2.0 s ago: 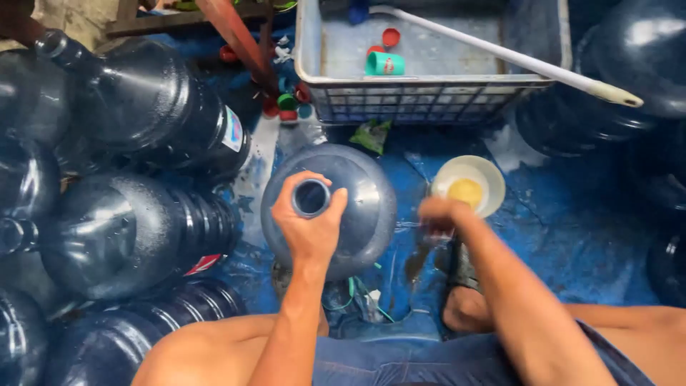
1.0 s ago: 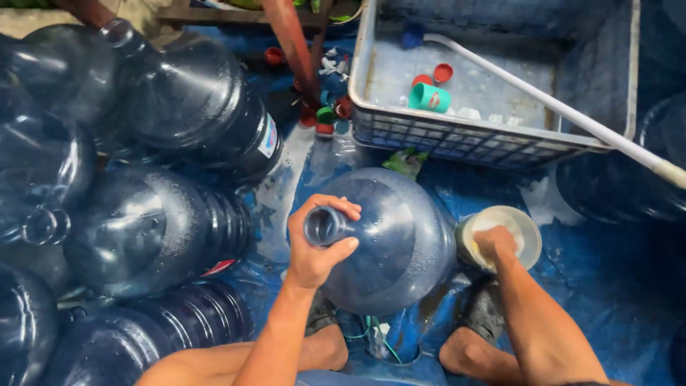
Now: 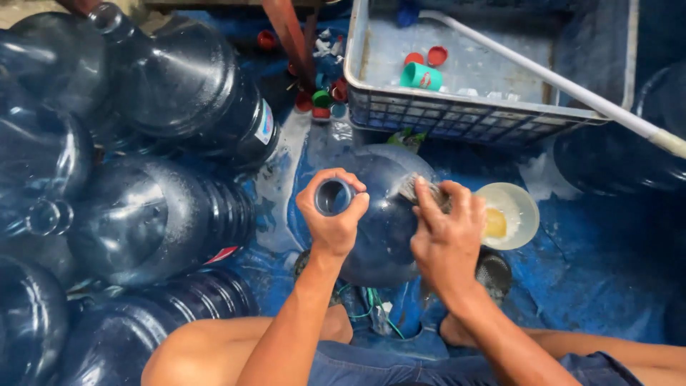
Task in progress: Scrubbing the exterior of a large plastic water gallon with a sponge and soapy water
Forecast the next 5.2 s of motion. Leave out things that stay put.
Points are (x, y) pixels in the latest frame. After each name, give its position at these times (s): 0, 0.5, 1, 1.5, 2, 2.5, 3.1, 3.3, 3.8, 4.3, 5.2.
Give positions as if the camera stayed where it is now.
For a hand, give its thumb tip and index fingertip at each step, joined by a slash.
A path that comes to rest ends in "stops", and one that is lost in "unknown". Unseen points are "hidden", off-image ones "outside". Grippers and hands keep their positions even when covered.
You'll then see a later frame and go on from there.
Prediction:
large blue plastic water gallon: (370, 214) (377, 209) (372, 227) (364, 223) (365, 229) (366, 225) (366, 231) (366, 232) (369, 236) (365, 231) (361, 234)
dark scrubbing sponge: (426, 192) (397, 243) (499, 192) (407, 250) (429, 217) (395, 262) (408, 204) (385, 244) (416, 206) (370, 204) (391, 229)
left hand: (362, 197)/(352, 183) (355, 185)/(346, 181) (338, 177)/(306, 161) (320, 175)/(305, 166) (331, 183)/(316, 174) (326, 174)/(308, 167) (338, 184)/(314, 168) (340, 186)/(321, 175) (343, 191)/(327, 183) (364, 176)/(346, 182) (338, 185)/(310, 175)
right hand: (421, 211)/(416, 181) (413, 262)/(384, 236) (510, 191)/(507, 179) (418, 263)/(406, 247) (432, 238)/(434, 210) (401, 275)/(393, 260) (423, 230)/(403, 194) (413, 279)/(375, 238) (431, 226)/(409, 198) (369, 221)/(374, 193) (415, 253)/(381, 222)

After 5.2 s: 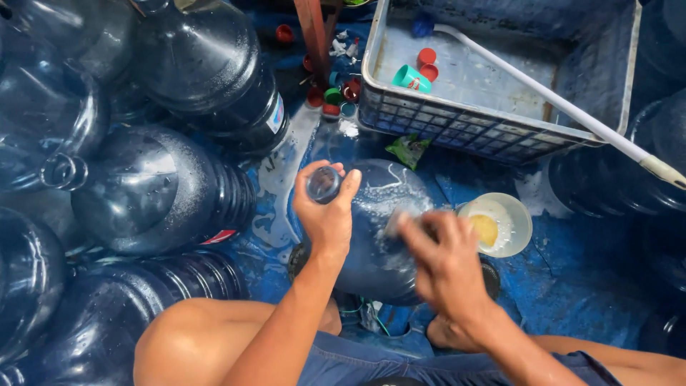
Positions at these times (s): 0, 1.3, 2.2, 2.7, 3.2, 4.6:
dark scrubbing sponge: (403, 225) (400, 193) (418, 219) (430, 216) (413, 269) (389, 268)
left hand: (355, 179)/(329, 167) (372, 202)/(367, 186) (365, 200)/(358, 183) (350, 191)/(347, 170) (338, 186)/(335, 164) (358, 204)/(358, 184)
right hand: (424, 250)/(395, 217) (411, 217)/(393, 187) (424, 247)/(411, 213) (439, 243)/(431, 210) (416, 287)/(413, 266) (413, 299)/(382, 262)

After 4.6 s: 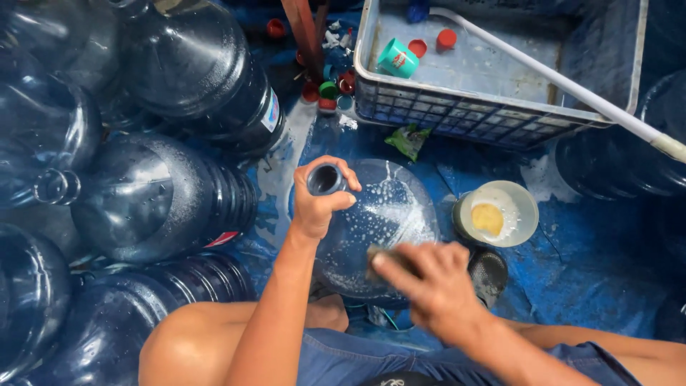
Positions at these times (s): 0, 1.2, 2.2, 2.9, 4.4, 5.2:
large blue plastic water gallon: (372, 228) (384, 225) (361, 214) (366, 217) (367, 220) (365, 224)
dark scrubbing sponge: (384, 263) (487, 211) (390, 208) (399, 204) (390, 231) (382, 218)
left hand: (349, 200)/(347, 179) (344, 213)/(338, 186) (339, 176)/(331, 165) (341, 177)/(333, 164) (339, 184)/(332, 169) (348, 186)/(345, 177)
right hand: (409, 293)/(375, 257) (492, 218)/(494, 213) (418, 226)/(383, 205) (417, 232)/(397, 204) (407, 262)/(377, 230) (410, 245)/(373, 215)

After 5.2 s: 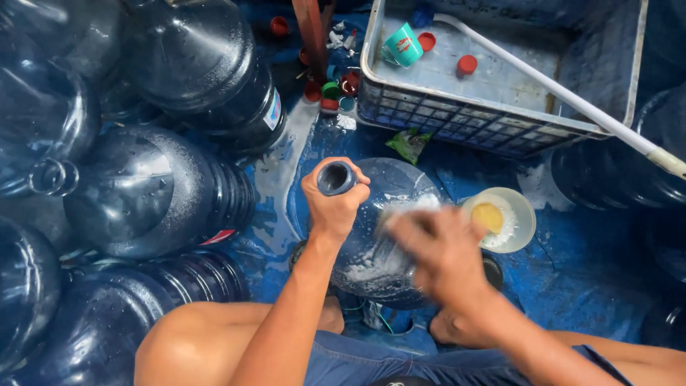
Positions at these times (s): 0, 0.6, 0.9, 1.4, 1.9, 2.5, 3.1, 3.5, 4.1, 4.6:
large blue plastic water gallon: (378, 229) (383, 228) (393, 232) (397, 226) (407, 228) (395, 230) (406, 237) (407, 243) (379, 227) (378, 225)
dark scrubbing sponge: (396, 223) (387, 265) (494, 197) (509, 200) (379, 217) (423, 187) (400, 178) (382, 178) (425, 241) (412, 272)
left hand: (362, 190)/(360, 181) (368, 193)/(365, 182) (370, 201)/(358, 185) (343, 180)/(345, 168) (376, 178)/(366, 171) (383, 185)/(368, 175) (395, 199)/(384, 192) (394, 205)/(375, 197) (347, 168)/(331, 163) (328, 168)/(318, 160)
right hand: (423, 252)/(387, 221) (411, 294)/(371, 266) (495, 206)/(490, 189) (519, 210)/(515, 203) (375, 234)/(384, 202) (434, 214)/(422, 178) (410, 199)/(392, 177) (404, 190)/(376, 179) (428, 252)/(434, 240) (423, 285)/(408, 269)

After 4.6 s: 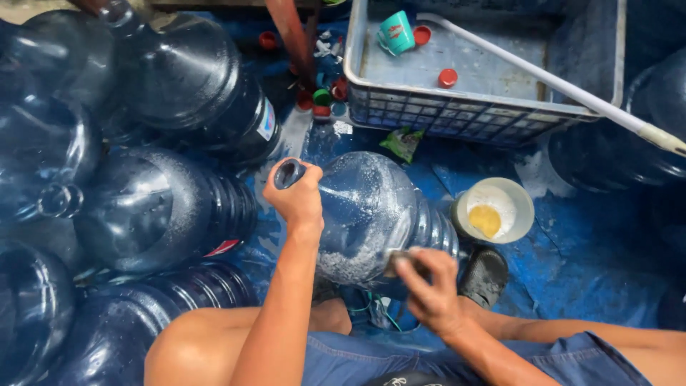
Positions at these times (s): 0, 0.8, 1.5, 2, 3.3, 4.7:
dark scrubbing sponge: (402, 264) (397, 253) (408, 236) (405, 206) (407, 244) (429, 208)
left hand: (313, 170)/(303, 163) (310, 159)/(293, 153) (316, 168)/(295, 159) (319, 160)/(300, 155) (312, 173)/(296, 164) (342, 184)/(327, 170)
right hand: (415, 276)/(397, 261) (407, 270)/(391, 250) (408, 256)/(404, 232) (416, 220)/(398, 197) (408, 260)/(408, 240) (423, 220)/(417, 211)

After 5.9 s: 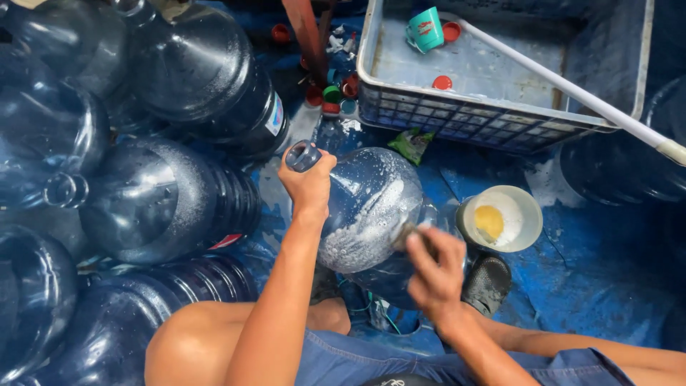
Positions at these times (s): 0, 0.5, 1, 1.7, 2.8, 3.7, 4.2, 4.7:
large blue plastic water gallon: (370, 218) (367, 217) (373, 218) (373, 228) (380, 228) (379, 232) (379, 233) (377, 207)
dark scrubbing sponge: (412, 239) (422, 212) (412, 250) (381, 238) (421, 253) (414, 194) (383, 229) (489, 210)
left hand: (328, 158)/(314, 147) (330, 157)/(309, 147) (333, 158)/(312, 147) (346, 167)/(331, 154) (341, 167)/(331, 159) (357, 179)/(346, 168) (362, 185)/(353, 174) (354, 187)/(338, 166)
right hand: (417, 256)/(409, 237) (423, 230)/(417, 211) (419, 270)/(406, 252) (408, 257)/(374, 235) (421, 272)/(418, 251) (429, 222)/(403, 192) (408, 257)/(375, 225) (487, 218)/(489, 212)

